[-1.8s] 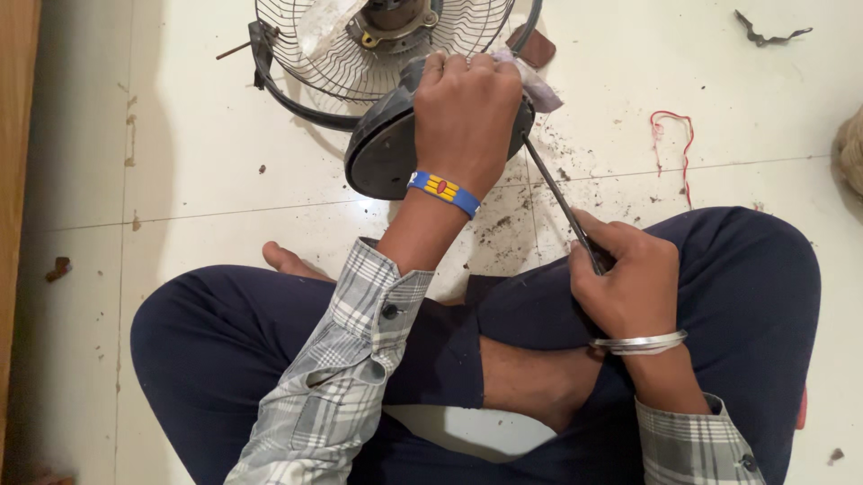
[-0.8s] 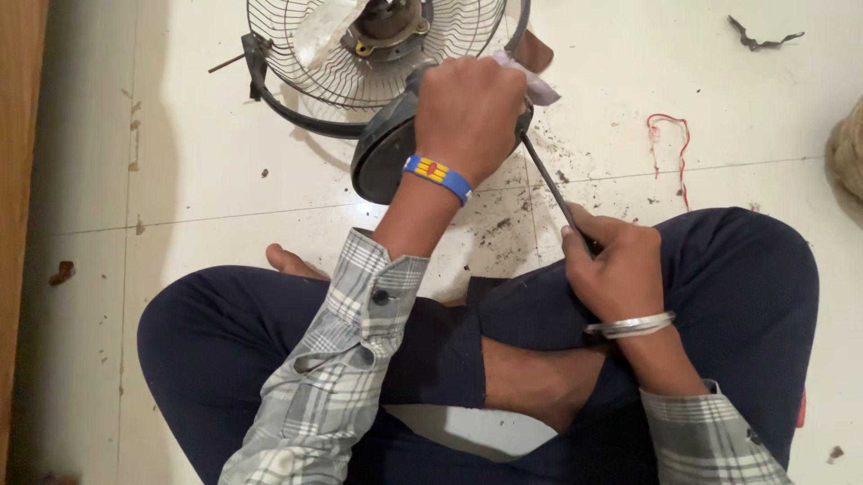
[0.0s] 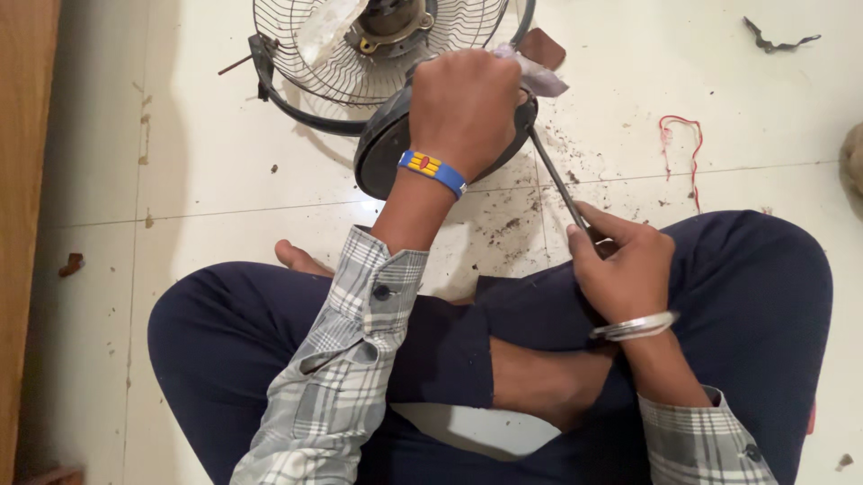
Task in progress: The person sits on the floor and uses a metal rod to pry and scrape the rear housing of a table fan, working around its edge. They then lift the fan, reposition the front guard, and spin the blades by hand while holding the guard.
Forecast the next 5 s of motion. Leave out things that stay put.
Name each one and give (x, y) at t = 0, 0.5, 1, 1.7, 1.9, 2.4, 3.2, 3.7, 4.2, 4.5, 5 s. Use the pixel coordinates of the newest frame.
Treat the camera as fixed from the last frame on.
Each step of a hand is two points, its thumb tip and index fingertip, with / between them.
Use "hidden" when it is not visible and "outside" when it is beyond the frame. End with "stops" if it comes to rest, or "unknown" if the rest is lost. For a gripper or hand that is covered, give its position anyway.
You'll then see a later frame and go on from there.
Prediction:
long metal scissors: (578, 218) (585, 220) (586, 218) (579, 215) (571, 210) (570, 213) (574, 212) (567, 214) (558, 213) (539, 217) (540, 226)
left hand: (518, 92)/(503, 91) (523, 90)/(527, 83) (521, 91)/(506, 87) (521, 88)/(537, 86) (509, 88)/(498, 82) stops
right hand: (574, 227)/(581, 202) (582, 229)/(585, 199) (583, 228)/(590, 201) (572, 218)/(571, 200) (570, 219)/(556, 209) (564, 225)/(553, 210) (572, 223)/(579, 200) (566, 225)/(575, 203) (556, 228)/(561, 205) (534, 232)/(539, 211) (536, 240)/(544, 218)

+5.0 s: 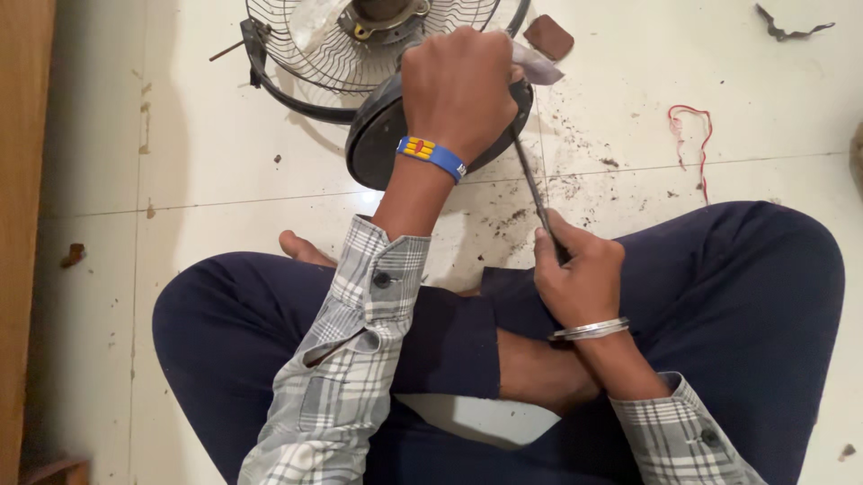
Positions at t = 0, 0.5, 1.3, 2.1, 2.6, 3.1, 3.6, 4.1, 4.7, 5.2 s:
long metal scissors: (543, 217) (547, 205) (532, 210) (545, 207) (556, 205) (555, 209) (564, 205) stops
left hand: (517, 71)/(498, 71) (515, 68)/(495, 70) (506, 72)/(492, 73) (509, 71)/(493, 75) (511, 73)/(493, 77) (509, 74)/(494, 78) (509, 72)/(494, 76) (508, 71)/(491, 73) (509, 70)/(491, 76) (510, 75)/(516, 85)
right hand: (539, 231)/(547, 208) (544, 221)/(552, 198) (524, 228)/(528, 212) (543, 221)/(548, 199) (554, 213)/(563, 193) (549, 216)/(556, 197) (558, 213)/(569, 189) (558, 217)/(565, 190) stops

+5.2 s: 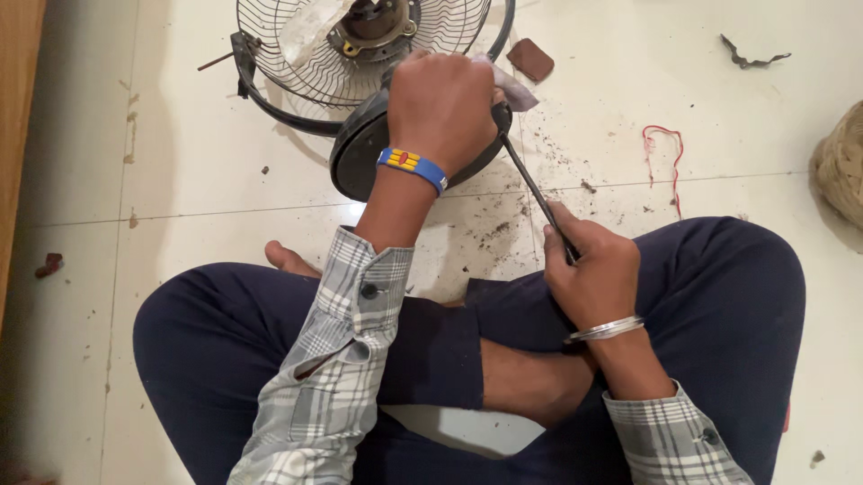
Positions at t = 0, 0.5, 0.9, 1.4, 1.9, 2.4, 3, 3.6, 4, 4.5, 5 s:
black table fan: (376, 77) (374, 78) (369, 82) (367, 78) (358, 65) (347, 62) (341, 59) (339, 56) (337, 55) (331, 56) (323, 63)
long metal scissors: (552, 218) (549, 213) (548, 212) (547, 212) (529, 214) (505, 206) (502, 206) (506, 199) (506, 205) (477, 201) (472, 198)
pale purple rag: (512, 89) (516, 93) (514, 93) (510, 88) (515, 92) (493, 91) (489, 89) (490, 88) (489, 85) (483, 78) (468, 78)
left hand: (497, 94)/(504, 103) (495, 89)/(485, 91) (493, 90)/(483, 88) (485, 92)/(472, 89) (499, 86)/(485, 81) (469, 85)/(466, 96) (472, 86)/(460, 88) (482, 85)/(463, 80) (479, 84)/(462, 79) (468, 75)/(456, 76) (434, 86)/(437, 75)
right hand: (547, 227)/(548, 200) (547, 227)/(548, 201) (545, 221)/(536, 204) (544, 221)/(549, 194) (522, 218)/(526, 191) (501, 212)/(503, 187) (496, 208)/(499, 189) (510, 200)/(491, 195) (497, 213)/(500, 186) (471, 195)/(472, 179) (468, 193)/(455, 192)

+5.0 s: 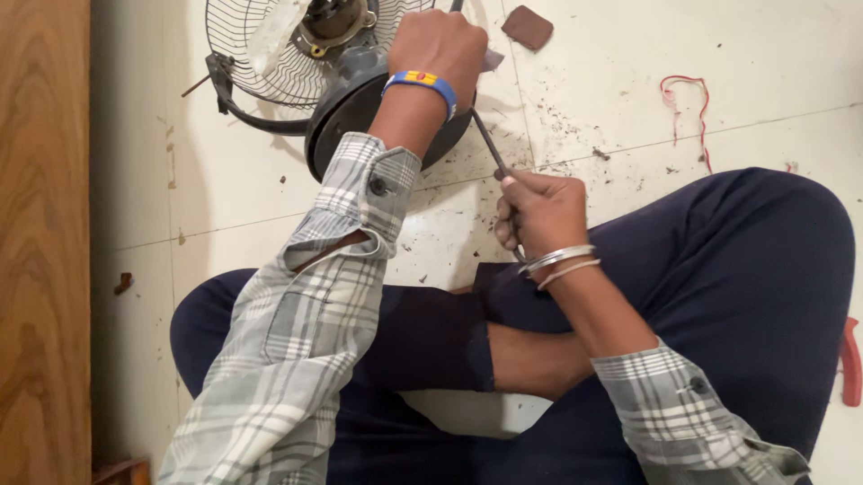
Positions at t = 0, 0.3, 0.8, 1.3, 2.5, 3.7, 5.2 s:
long metal scissors: (508, 183) (521, 180) (519, 186) (525, 192) (522, 186) stops
right hand: (505, 178)/(491, 179) (524, 165)/(502, 163) (506, 194)/(515, 179) (529, 196)/(527, 177) (517, 189)/(514, 170) (517, 183)/(517, 171) (518, 180)/(518, 165)

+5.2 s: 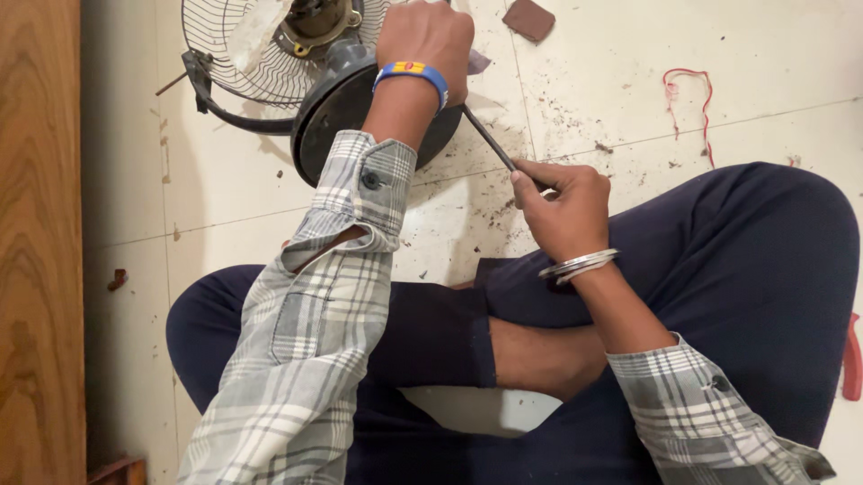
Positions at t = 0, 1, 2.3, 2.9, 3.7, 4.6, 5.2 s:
black table fan: (332, 67) (324, 80) stops
long metal scissors: (516, 172) (506, 171) (506, 171) (507, 173) (507, 172) (513, 170) (499, 168)
pale purple rag: (477, 62) (465, 63) stops
left hand: (448, 74)/(447, 52) (444, 71)/(435, 55) (437, 80)/(429, 54) (437, 73)/(428, 54) (434, 76)/(431, 52) (437, 76)/(435, 47) (437, 78)/(436, 55)
right hand: (516, 172)/(516, 157) (511, 176)/(501, 174) (508, 178)/(497, 167) (508, 178)/(499, 167) (508, 177)/(498, 168) (510, 176)/(502, 161) (499, 175)/(492, 170)

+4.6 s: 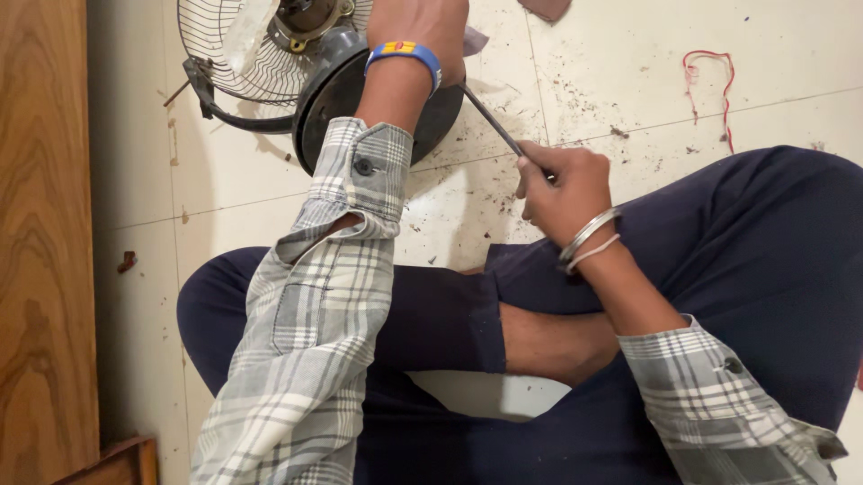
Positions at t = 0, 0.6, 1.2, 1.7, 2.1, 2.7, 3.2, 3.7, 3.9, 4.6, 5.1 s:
black table fan: (329, 65) (329, 64) (331, 63) (329, 62) (330, 62) (332, 62) (348, 59) (370, 67) (389, 70) (407, 75) (435, 74)
long metal scissors: (523, 155) (509, 153) (515, 163) (517, 146) (510, 145) (584, 117) (574, 99) (583, 105) stops
pale purple rag: (475, 42) (473, 46) (473, 46) (479, 44) (479, 47) (472, 51) (505, 24) stops
left hand: (447, 57)/(446, 26) (448, 59)/(447, 35) (447, 65)/(443, 42) (462, 52)/(452, 39) (466, 51)/(451, 41) (447, 61)/(446, 53) (303, 42)/(276, 26) (398, 108)/(383, 97) (372, 101)/(392, 121) (319, 108)/(318, 100) (350, 113)/(322, 85)
right hand: (520, 161)/(513, 146) (509, 159)/(502, 155) (503, 175)/(508, 155) (514, 147)/(512, 137) (511, 147)/(506, 146) (585, 127)/(584, 115) (539, 130)/(542, 97) (528, 118)/(522, 27) (554, 112)/(539, 60) (518, 96)/(509, 103) (558, 118)/(529, 111)

